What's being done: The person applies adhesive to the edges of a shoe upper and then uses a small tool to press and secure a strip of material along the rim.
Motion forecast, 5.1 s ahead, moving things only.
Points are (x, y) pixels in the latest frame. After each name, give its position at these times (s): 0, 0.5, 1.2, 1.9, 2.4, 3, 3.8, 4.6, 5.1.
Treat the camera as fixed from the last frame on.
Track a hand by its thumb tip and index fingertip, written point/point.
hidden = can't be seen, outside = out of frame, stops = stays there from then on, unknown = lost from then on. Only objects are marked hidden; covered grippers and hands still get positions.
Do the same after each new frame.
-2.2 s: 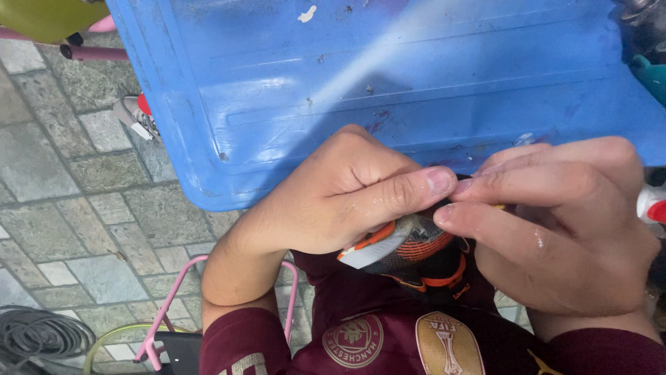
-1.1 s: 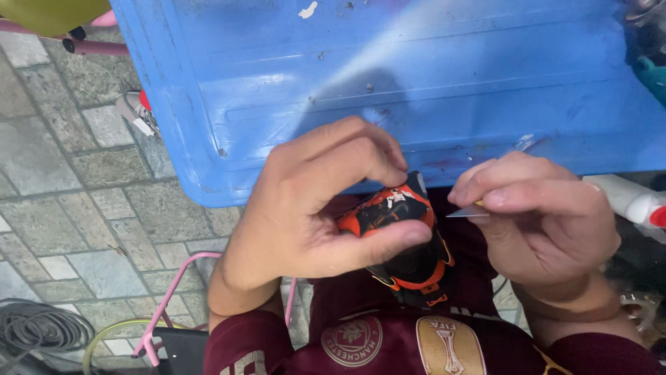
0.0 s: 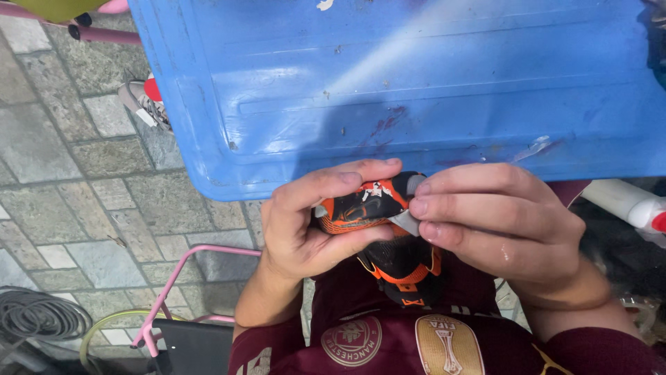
small metal blade tool with yellow handle: (411, 223) (400, 222) (394, 224) (395, 221) (399, 220) (398, 219) (401, 215) (415, 218) (429, 225)
left hand: (387, 236)/(352, 175) (380, 233)/(351, 175) (383, 229)/(368, 160) (388, 224)/(370, 170) (388, 226)/(371, 170) (393, 223)/(371, 167) (398, 219)/(370, 163) (396, 226)/(372, 156) (375, 170)/(377, 173)
right hand: (416, 228)/(426, 225) (407, 224)/(413, 227) (409, 231)/(406, 225) (403, 224)/(409, 214) (412, 229)/(412, 210) (409, 224)/(411, 216) (406, 221)/(413, 210) (414, 203)/(441, 201) (419, 233)/(442, 207)

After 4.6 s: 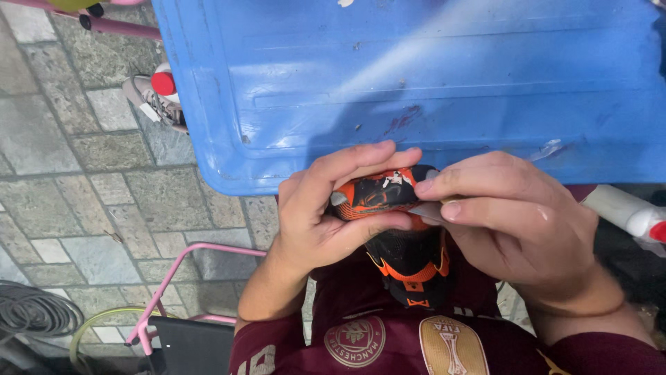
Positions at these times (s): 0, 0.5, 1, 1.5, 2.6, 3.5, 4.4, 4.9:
small metal blade tool with yellow handle: (432, 213) (444, 221) (418, 214) (414, 211) (434, 207) (418, 208) (431, 210) (420, 205)
left hand: (411, 221)/(391, 149) (394, 164)/(394, 167) (391, 158)/(393, 167) (389, 157)/(394, 164) (395, 162)/(396, 167) (392, 161)/(396, 166) (394, 161)/(395, 166) (395, 169)/(395, 165)
right hand: (430, 198)/(459, 195) (432, 229)/(460, 203) (408, 220)/(426, 208) (405, 221)/(425, 205) (427, 215)/(444, 207) (404, 210)/(433, 201) (416, 215)/(446, 203) (412, 212)/(440, 214)

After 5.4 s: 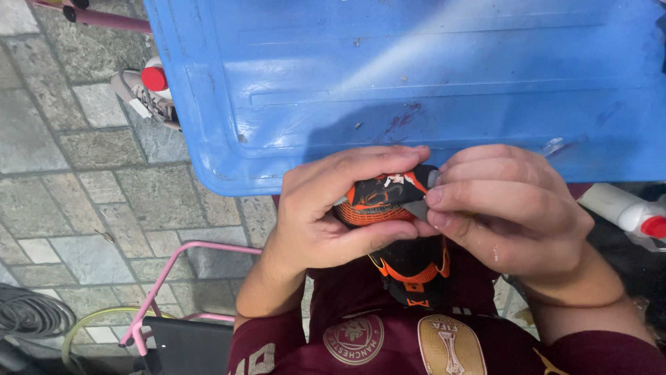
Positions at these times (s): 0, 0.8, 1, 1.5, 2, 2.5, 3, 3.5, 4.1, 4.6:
black and orange sneaker: (399, 229) (400, 232) (401, 233) (407, 236) (404, 235) (397, 236) (390, 241) (394, 237) stops
left hand: (412, 228)/(407, 157) (405, 226)/(411, 168) (404, 223)/(411, 170) (407, 218)/(413, 167) (408, 213)/(414, 160) (407, 209)/(413, 157) (407, 216)/(410, 163) (409, 218)/(413, 159) (409, 215)/(414, 159) (407, 206)/(415, 159)
right hand: (418, 217)/(442, 219) (410, 229)/(433, 227) (407, 229)/(426, 227) (402, 231)/(426, 219) (398, 200)/(425, 202) (407, 203)/(428, 198) (422, 200)/(430, 207) (426, 204)/(425, 207) (412, 216)/(423, 205) (412, 211)/(423, 206)

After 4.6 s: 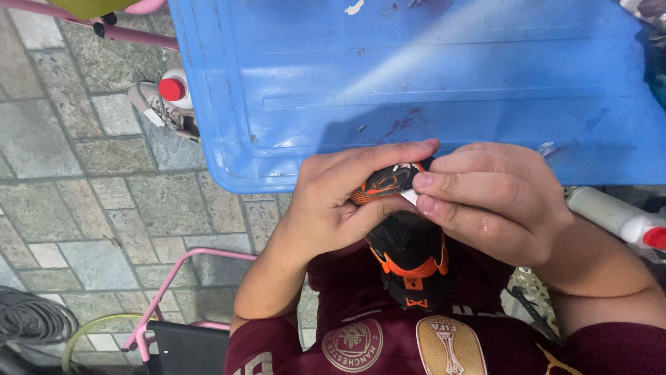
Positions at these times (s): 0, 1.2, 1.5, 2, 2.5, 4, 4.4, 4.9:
black and orange sneaker: (402, 225) (401, 225) (402, 223) (403, 225) (405, 221) (418, 224) (437, 250) (417, 221)
small metal blade tool with yellow handle: (412, 196) (412, 195) (410, 194) (411, 190) (447, 190) (477, 145) stops
left hand: (410, 200)/(418, 153) (408, 203)/(416, 151) (407, 199)/(415, 150) (408, 195)/(411, 147) (420, 214)/(411, 140) (379, 203)/(382, 183) (399, 202)/(393, 171) (405, 168)/(376, 169)
right hand: (416, 202)/(426, 194) (418, 203)/(424, 195) (425, 193)/(423, 188) (420, 178)/(422, 183) (444, 188)/(467, 176) (417, 146)/(469, 163) stops

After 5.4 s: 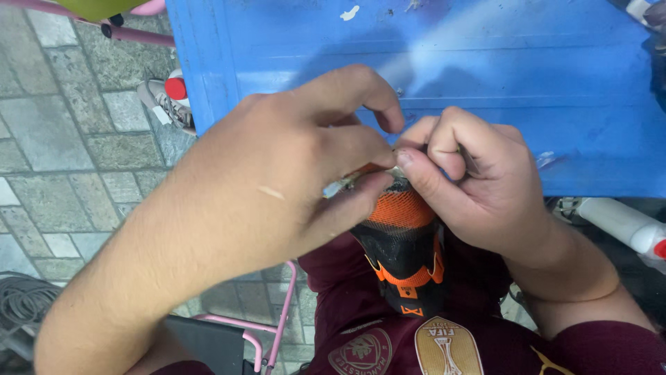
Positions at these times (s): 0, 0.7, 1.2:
left hand: (385, 187)/(372, 164) (396, 165)/(374, 163) (395, 162)/(377, 153)

